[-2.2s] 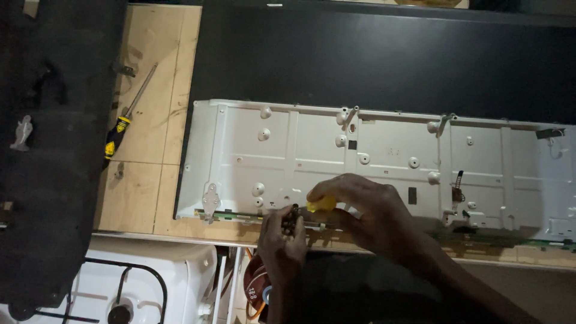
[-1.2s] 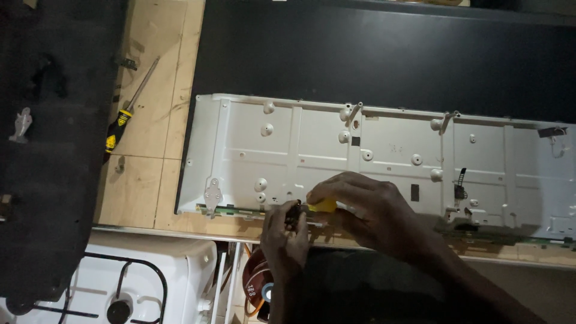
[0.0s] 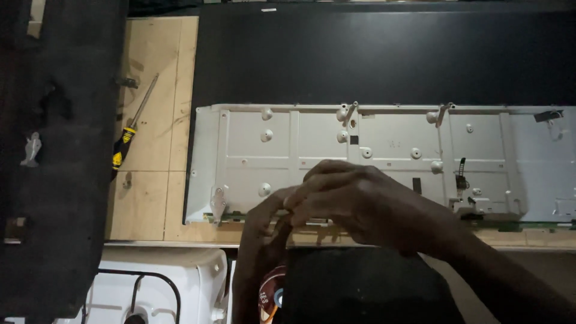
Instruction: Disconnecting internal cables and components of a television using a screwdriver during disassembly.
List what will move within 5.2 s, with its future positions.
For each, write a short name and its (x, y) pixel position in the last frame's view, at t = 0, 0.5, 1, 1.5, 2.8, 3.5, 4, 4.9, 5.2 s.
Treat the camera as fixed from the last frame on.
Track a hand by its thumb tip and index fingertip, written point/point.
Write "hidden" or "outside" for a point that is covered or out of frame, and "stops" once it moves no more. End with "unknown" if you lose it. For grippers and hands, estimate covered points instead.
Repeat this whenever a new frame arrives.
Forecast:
translucent yellow-handled screwdriver: hidden hidden hidden hidden hidden hidden (391, 163) (422, 170) (426, 171)
left hand: (291, 211)/(301, 191) (314, 222)/(307, 196) (298, 202)/(305, 208) (306, 209)/(307, 193) (295, 212)/(305, 206) (285, 216)/(307, 200) (294, 212)/(301, 202) (293, 212)/(311, 203) (291, 212)/(307, 204)
right hand: (314, 231)/(291, 224) (312, 220)/(286, 209) (314, 224)/(283, 214) (313, 229)/(288, 209) (312, 215)/(290, 209) (326, 205)/(306, 199) (422, 169)/(422, 145) (472, 171)/(456, 155) (478, 170)/(468, 153)

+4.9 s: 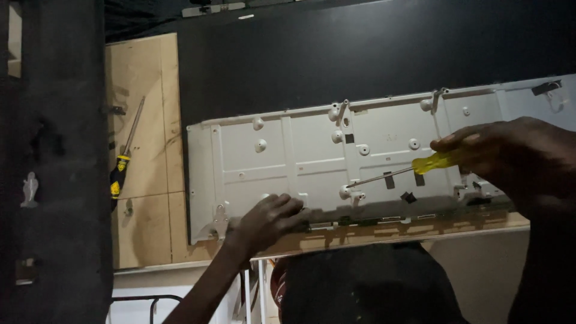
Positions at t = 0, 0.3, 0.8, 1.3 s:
translucent yellow-handled screwdriver: (421, 166) (425, 168) (450, 163) (485, 158)
left hand: (296, 220)/(313, 210) (295, 220)/(309, 211) (217, 183)/(222, 178) (157, 192)/(162, 189)
right hand: (472, 162)/(454, 148) (478, 162)/(465, 147) (489, 156)/(485, 137) (541, 113)/(518, 102)

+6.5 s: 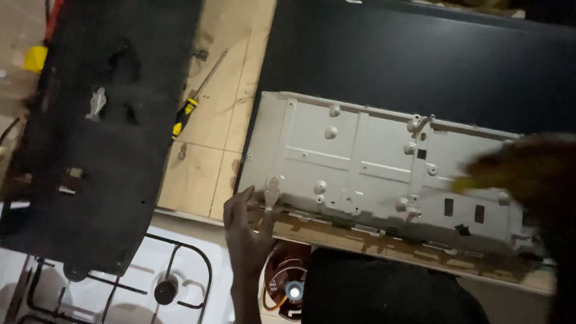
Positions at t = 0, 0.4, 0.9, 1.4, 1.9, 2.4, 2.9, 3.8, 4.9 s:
translucent yellow-handled screwdriver: (461, 185) (276, 163) (268, 162) (267, 162) (264, 172) (261, 174) (257, 176) (255, 175) hidden
left hand: (274, 210)/(253, 187) (267, 191)/(266, 174) (268, 188)/(269, 174) (262, 191)/(270, 173) (263, 190)/(270, 173) (265, 176)/(263, 169) (264, 180)/(256, 160) (262, 175)/(267, 162) (270, 183)/(268, 165)
right hand: (493, 166)/(447, 165) (278, 163)/(279, 149) (270, 164)/(269, 146) (267, 167)/(265, 149) (264, 179)/(254, 166) (274, 192)/(220, 182) (257, 192)/(209, 176) (253, 173)/(236, 177) (263, 189)/(221, 187)

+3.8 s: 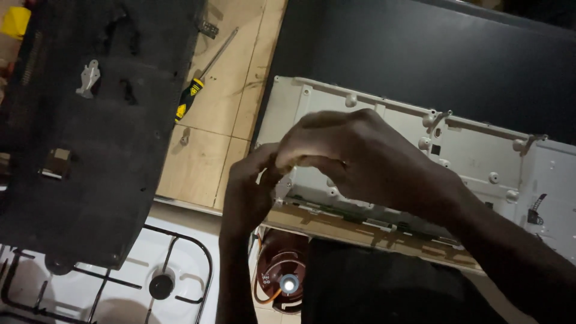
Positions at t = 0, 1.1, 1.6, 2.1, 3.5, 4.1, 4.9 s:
translucent yellow-handled screwdriver: (290, 165) hidden (297, 170) (297, 162) (386, 134) (409, 132) (431, 132)
left hand: (291, 165)/(296, 151) (297, 174)/(295, 155) (290, 171)/(291, 165) (287, 179)/(289, 161) (292, 177)/(286, 172) (209, 122)/(205, 124) (144, 71)/(141, 68)
right hand: (295, 162)/(277, 165) (305, 180)/(263, 176) (317, 168)/(275, 169) (303, 161)/(282, 153) (418, 125)/(414, 101) (454, 126)/(452, 100) (480, 131)/(479, 107)

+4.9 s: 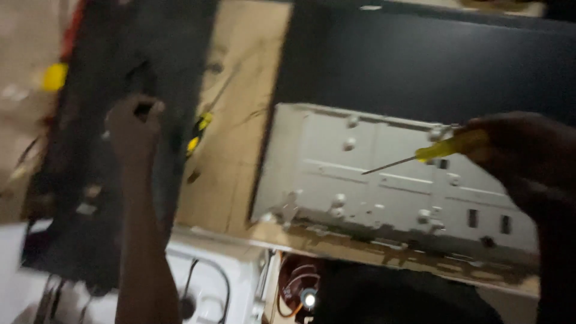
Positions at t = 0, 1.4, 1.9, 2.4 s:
translucent yellow-handled screwdriver: (427, 153) outside outside hidden
right hand: (474, 151)/(473, 128) outside outside unknown

